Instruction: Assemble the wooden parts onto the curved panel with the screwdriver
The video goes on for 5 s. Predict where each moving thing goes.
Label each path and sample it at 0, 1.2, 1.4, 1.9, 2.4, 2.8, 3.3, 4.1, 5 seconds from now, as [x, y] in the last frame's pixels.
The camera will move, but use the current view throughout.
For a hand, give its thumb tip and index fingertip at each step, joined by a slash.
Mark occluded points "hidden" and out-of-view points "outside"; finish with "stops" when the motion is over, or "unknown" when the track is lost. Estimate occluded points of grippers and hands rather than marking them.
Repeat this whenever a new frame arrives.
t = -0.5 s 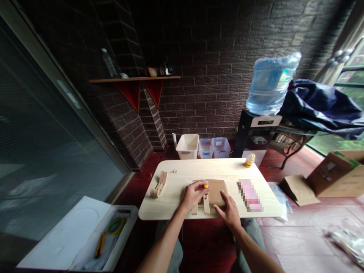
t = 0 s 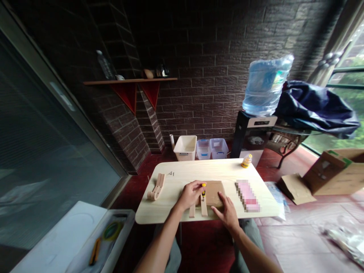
curved wooden panel with attached legs: [209, 195] [202, 196] stops
left hand: [206, 189]/[207, 185] [196, 202]/[196, 197] [200, 204]/[201, 196] stops
right hand: [215, 208]/[219, 192] [204, 193]/[198, 190] [205, 194]/[203, 194] [203, 193]/[203, 191] [203, 195]/[204, 191] [204, 198]/[202, 192] [204, 197]/[201, 193] [203, 196]/[203, 191] [205, 196]/[205, 192]

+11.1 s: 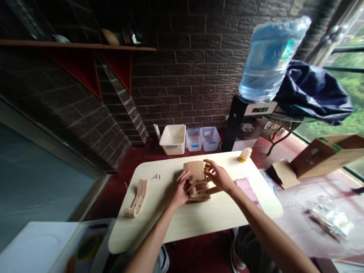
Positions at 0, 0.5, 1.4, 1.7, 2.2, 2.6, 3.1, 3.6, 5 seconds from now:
yellow and black stubby screwdriver: [207, 168] [203, 168] [202, 164] stops
curved wooden panel with attached legs: [196, 180] [195, 179] [194, 173] stops
left hand: [192, 186]/[191, 174] [191, 183]/[191, 173] [191, 177]/[190, 168] stops

